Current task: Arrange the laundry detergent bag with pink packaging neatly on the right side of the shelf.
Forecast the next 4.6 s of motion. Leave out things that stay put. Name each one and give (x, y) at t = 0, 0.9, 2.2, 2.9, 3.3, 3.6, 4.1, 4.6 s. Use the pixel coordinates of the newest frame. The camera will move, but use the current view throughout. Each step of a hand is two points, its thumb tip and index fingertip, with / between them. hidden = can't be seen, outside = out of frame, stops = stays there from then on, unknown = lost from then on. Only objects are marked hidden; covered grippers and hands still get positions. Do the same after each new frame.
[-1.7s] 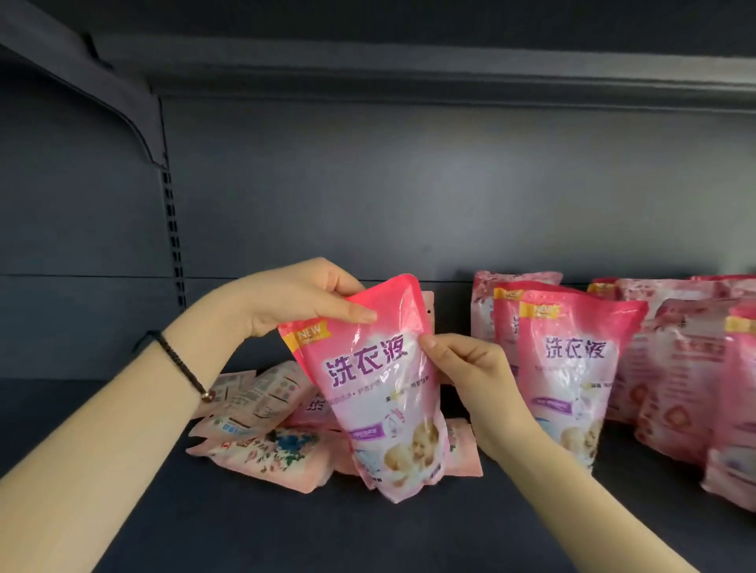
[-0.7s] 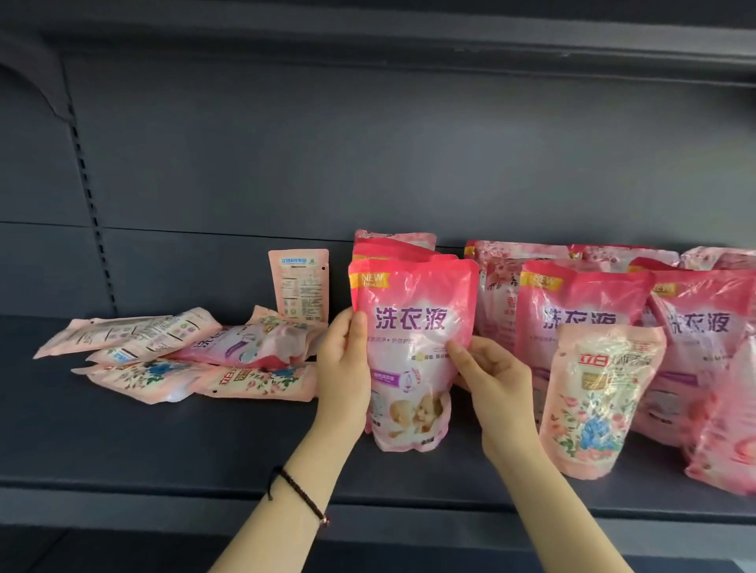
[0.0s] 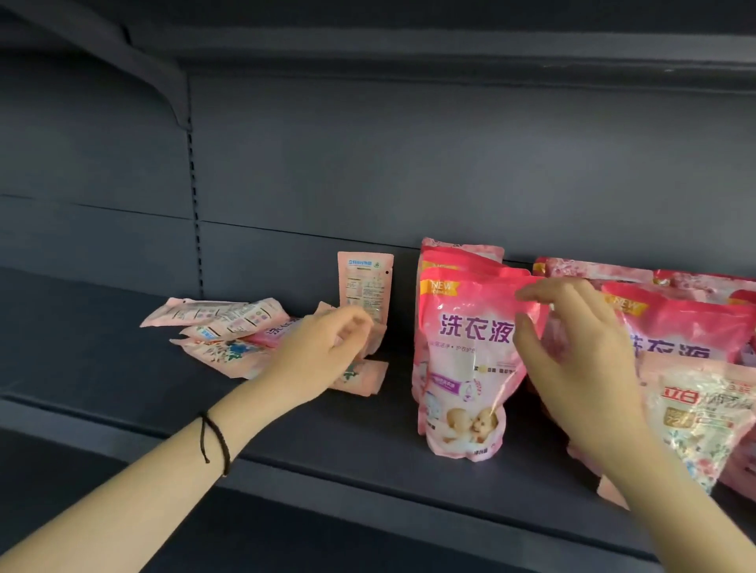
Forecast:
small peach floral detergent pouch: (335, 316) (335, 316) (335, 330) (327, 276) (326, 286) (294, 269) stops
bright pink detergent pouch with baby picture: (281, 336) (281, 336) (281, 336) (281, 336) (281, 336) (281, 336) (298, 354) (301, 328)
left hand: (368, 325)/(377, 327) (296, 310)/(298, 310) (319, 325)/(328, 318) (333, 285)/(337, 282) (337, 301)/(340, 297) (295, 307)/(298, 302) (227, 328)/(232, 325) (246, 290)/(248, 276)
right hand: (522, 319)/(517, 298) (340, 305)/(350, 304) (361, 333)/(362, 335) (377, 303)/(370, 300) (383, 295)/(392, 280) (325, 295)/(322, 294) (281, 331)/(299, 342) (302, 280)/(304, 296)

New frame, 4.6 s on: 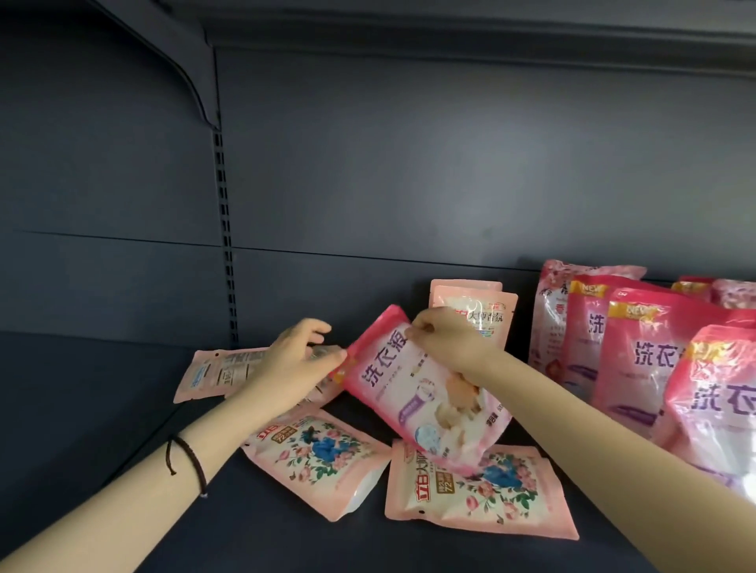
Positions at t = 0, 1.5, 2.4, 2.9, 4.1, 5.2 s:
bright pink detergent pouch with baby picture: (425, 390) (477, 328) stops
small peach floral detergent pouch: (478, 490) (478, 490) (492, 511) (490, 500) (505, 412) (487, 398)
left hand: (347, 348)/(335, 324) (434, 396)/(421, 385) (435, 497)/(411, 458) (428, 456)/(404, 417) (450, 386)/(449, 375) (260, 419)/(246, 428)
right hand: (408, 324)/(410, 343) (498, 363)/(486, 336) (444, 454)/(444, 435) (474, 422)/(474, 438) (542, 390)/(550, 381) (313, 411)/(325, 413)

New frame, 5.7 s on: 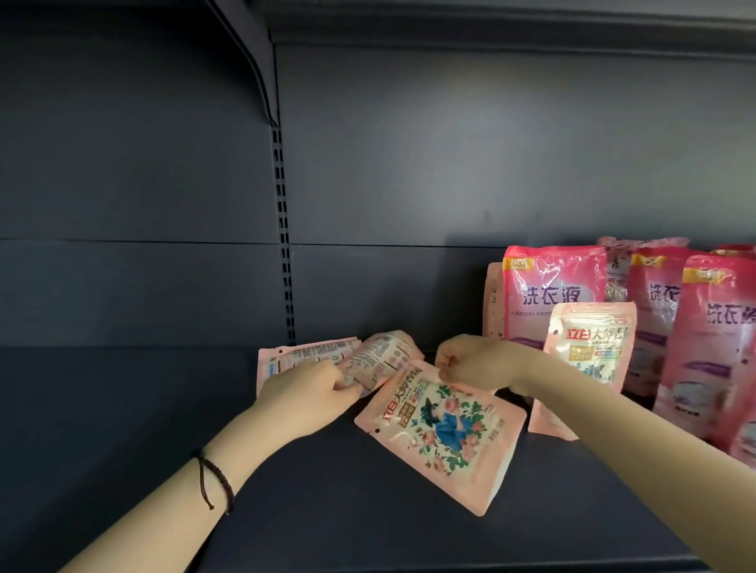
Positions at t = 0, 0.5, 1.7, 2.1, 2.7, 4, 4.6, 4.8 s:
small peach floral detergent pouch: (446, 430) (421, 353) (637, 399) (640, 373) stops
small peach floral detergent pouch: (376, 362) (376, 362) (376, 362) (376, 362) (375, 372) (403, 307) (483, 330) (579, 374)
left hand: (361, 380)/(336, 410) (390, 344)/(389, 339) (598, 382)/(588, 342) (565, 392)/(539, 393) (353, 392)/(353, 369) (373, 291)/(378, 293) (455, 311)/(468, 316) (570, 364)/(579, 372)
right hand: (442, 375)/(437, 382) (461, 330)/(455, 333) (677, 378)/(676, 373) (696, 323)/(683, 323) (418, 374)/(401, 356) (437, 297)/(430, 304) (569, 317)/(550, 330) (677, 374)/(656, 383)

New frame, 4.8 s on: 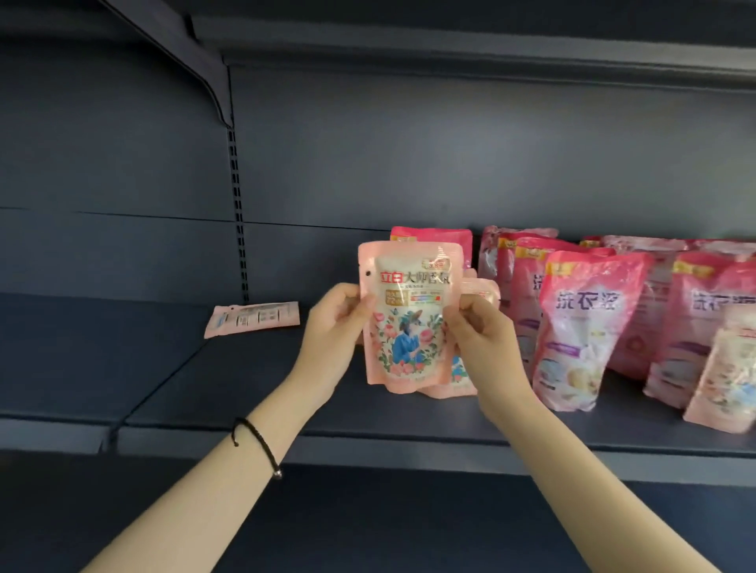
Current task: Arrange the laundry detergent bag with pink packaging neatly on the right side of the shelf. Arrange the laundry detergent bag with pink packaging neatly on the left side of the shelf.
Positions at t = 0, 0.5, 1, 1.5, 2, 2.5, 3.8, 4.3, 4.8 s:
small peach floral detergent pouch: (409, 315) (466, 353) (464, 344) stops
small peach floral detergent pouch: (253, 318) (253, 318) (253, 318) (255, 311) (256, 311) (260, 298) (330, 284) stops
left hand: (371, 296)/(378, 302) (438, 337)/(437, 334) (313, 320)/(305, 322) (243, 326)/(243, 314) (228, 338)/(225, 329) (214, 261)/(212, 250) (316, 292)/(313, 288) (290, 301)/(278, 298) (407, 388)/(386, 369)
right hand: (452, 309)/(440, 316) (508, 349)/(511, 341) (364, 307)/(357, 295) (302, 318)/(298, 304) (268, 323)/(266, 309) (290, 293)/(287, 287) (353, 298)/(352, 297) (322, 294)/(336, 286) (461, 383)/(462, 357)

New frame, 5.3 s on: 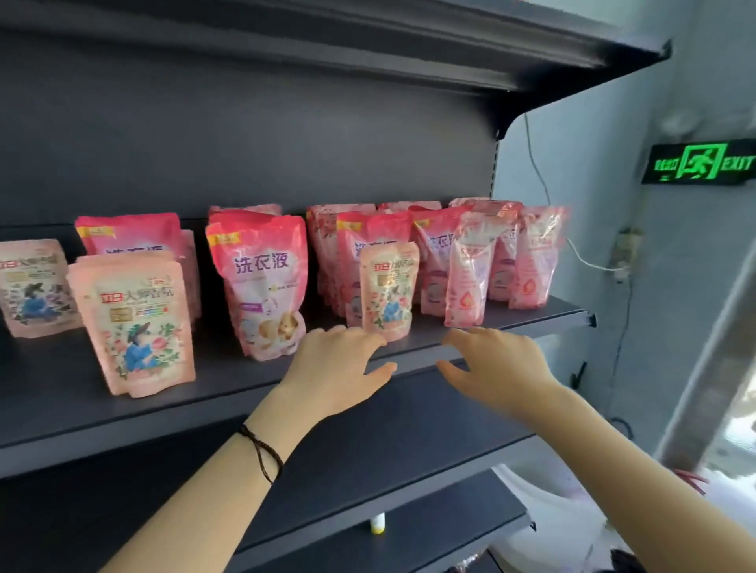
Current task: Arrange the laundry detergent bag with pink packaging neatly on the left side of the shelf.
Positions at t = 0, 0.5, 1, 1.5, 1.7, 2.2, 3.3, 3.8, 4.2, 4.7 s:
bright pink detergent pouch with baby picture: hidden hidden (516, 225) (516, 225) (516, 225) (516, 225) (512, 168) (510, 133) (442, 175) (324, 270)
left hand: (401, 358)/(393, 330) (475, 257)/(467, 230) (472, 227)/(455, 218) (456, 217)/(466, 221) (474, 208)/(474, 207) (501, 197)/(484, 203) (489, 117)/(494, 119) (480, 61)/(473, 62) (406, 104)/(410, 117) (325, 272)/(263, 227)
right hand: (436, 352)/(442, 335) (511, 273)/(513, 281) (501, 235)/(489, 234) (483, 223)/(481, 240) (496, 216)/(492, 217) (531, 185)/(527, 188) (526, 119)/(528, 130) (522, 87)/(521, 94) (458, 119)/(454, 130) (343, 219)/(335, 223)

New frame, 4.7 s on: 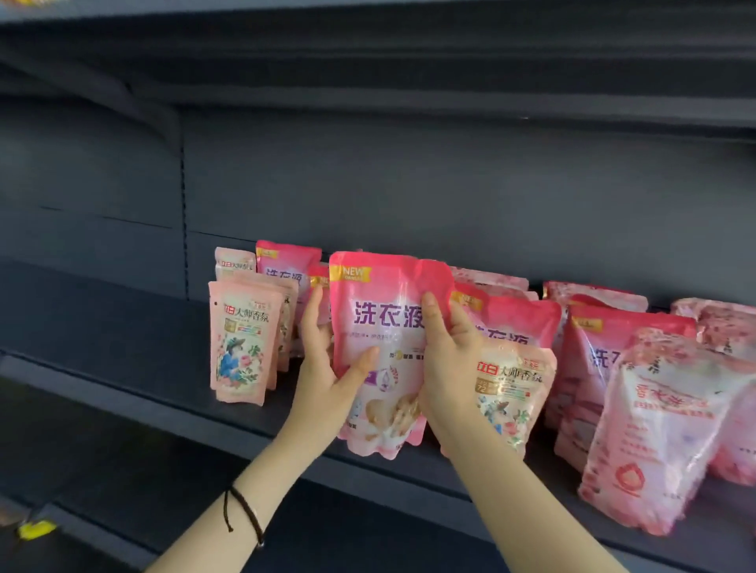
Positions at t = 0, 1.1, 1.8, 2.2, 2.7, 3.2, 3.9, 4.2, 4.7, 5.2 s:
bright pink detergent pouch with baby picture: (385, 348) (350, 341) (349, 349) stops
pale pink perfumed detergent pouch: (594, 297) (594, 297) (594, 297) (594, 297) (594, 297) (590, 305) (622, 241) (686, 220) outside outside
left hand: (382, 352)/(328, 283) (345, 369)/(324, 298) (324, 315)/(339, 282) (363, 283)/(368, 270) (545, 274)/(544, 272) (563, 292)/(558, 284) (610, 170)/(617, 170) (666, 132)/(672, 131) outside outside
right hand: (428, 294)/(415, 296) (385, 302)/(373, 323) (397, 292)/(380, 277) (420, 288)/(405, 284) (604, 277)/(595, 280) (616, 302)/(617, 297) (683, 174)/(674, 179) (734, 174)/(722, 176) outside outside

